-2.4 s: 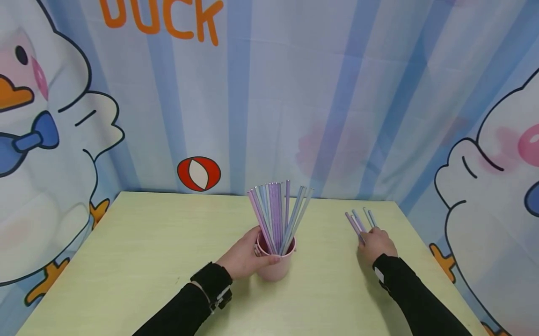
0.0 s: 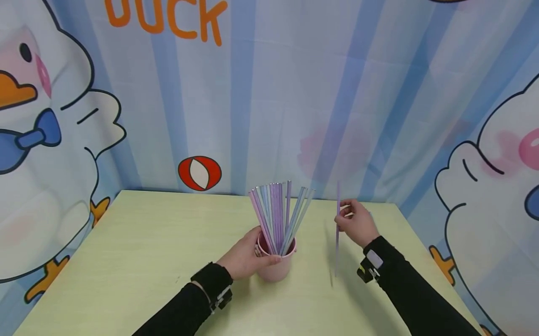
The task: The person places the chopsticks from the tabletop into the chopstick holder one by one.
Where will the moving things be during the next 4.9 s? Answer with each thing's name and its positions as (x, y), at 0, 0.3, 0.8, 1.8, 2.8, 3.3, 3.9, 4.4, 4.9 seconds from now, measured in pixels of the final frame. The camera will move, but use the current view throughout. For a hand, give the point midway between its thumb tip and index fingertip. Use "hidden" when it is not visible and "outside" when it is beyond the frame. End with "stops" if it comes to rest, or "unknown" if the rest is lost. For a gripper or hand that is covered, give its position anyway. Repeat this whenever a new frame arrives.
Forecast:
purple straw-like chopstick: (338, 225) (326, 219) (319, 197) (300, 227) (303, 231) (304, 237) stops
right hand: (332, 208) (327, 194) (321, 181) (306, 203) (306, 217) (326, 224) (354, 234) (355, 238) (351, 239)

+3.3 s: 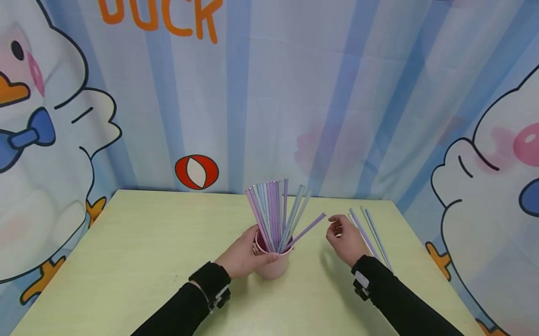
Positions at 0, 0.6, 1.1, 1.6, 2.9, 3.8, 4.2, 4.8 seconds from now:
pale pink straw-like chopstick: (365, 243) (365, 243) (365, 243) (352, 233) (342, 234) (329, 191) (320, 199) (308, 213)
right hand: (324, 222) (352, 232) (352, 235) (348, 236) (333, 216) (331, 181) (323, 185) (309, 201)

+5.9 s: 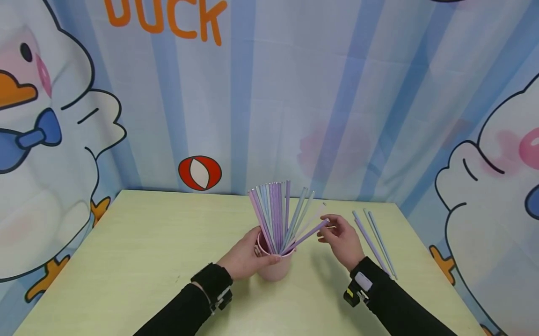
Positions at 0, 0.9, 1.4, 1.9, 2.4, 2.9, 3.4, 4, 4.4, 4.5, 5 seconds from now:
purple straw-like chopstick: (373, 250) (373, 250) (373, 250) (359, 237) (352, 243) (349, 236) (339, 225) (333, 199) (332, 195) (332, 195) (321, 204)
right hand: (316, 219) (356, 234) (356, 235) (350, 239) (343, 238) (337, 223) (336, 198) (339, 182) (337, 181) (336, 182) (324, 190)

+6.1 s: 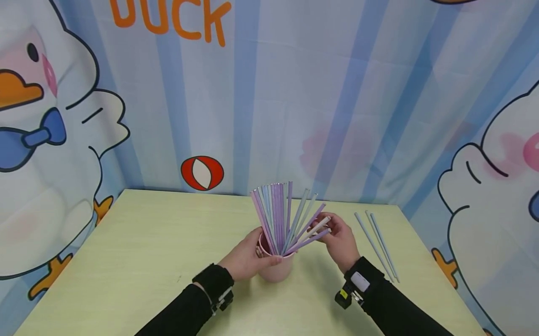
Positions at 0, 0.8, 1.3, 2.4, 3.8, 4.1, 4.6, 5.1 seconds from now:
light blue straw-like chopstick: (374, 246) (374, 246) (374, 246) (354, 245) (344, 212) (342, 202) (341, 194) (332, 197)
right hand: (310, 218) (348, 226) (359, 233) (347, 243) (346, 193) (350, 186) (345, 181) (335, 186)

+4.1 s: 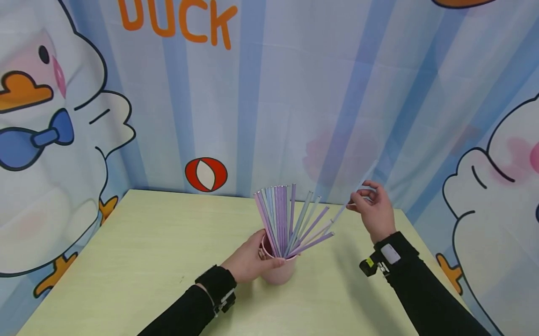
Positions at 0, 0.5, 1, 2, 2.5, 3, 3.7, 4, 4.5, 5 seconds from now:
light blue straw-like chopstick: (346, 205) (345, 197) (337, 200) (324, 214) (318, 220) (311, 236) stops
right hand: (353, 189) (348, 184) (338, 189) (327, 200) (320, 208) (315, 215) (331, 224) (355, 232) (372, 238) (371, 240)

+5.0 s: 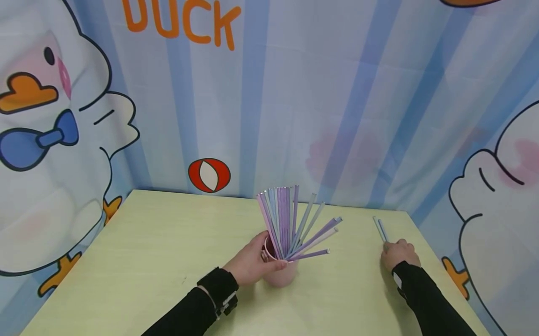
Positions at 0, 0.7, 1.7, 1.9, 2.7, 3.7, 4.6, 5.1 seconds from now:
pale green straw-like chopstick: (384, 240) (374, 252) (361, 233) (363, 227) (360, 199) (337, 206) (322, 219) (309, 237)
right hand: (375, 242) (364, 248) (350, 220) (353, 211) (357, 186) (335, 197) (320, 214) (317, 223)

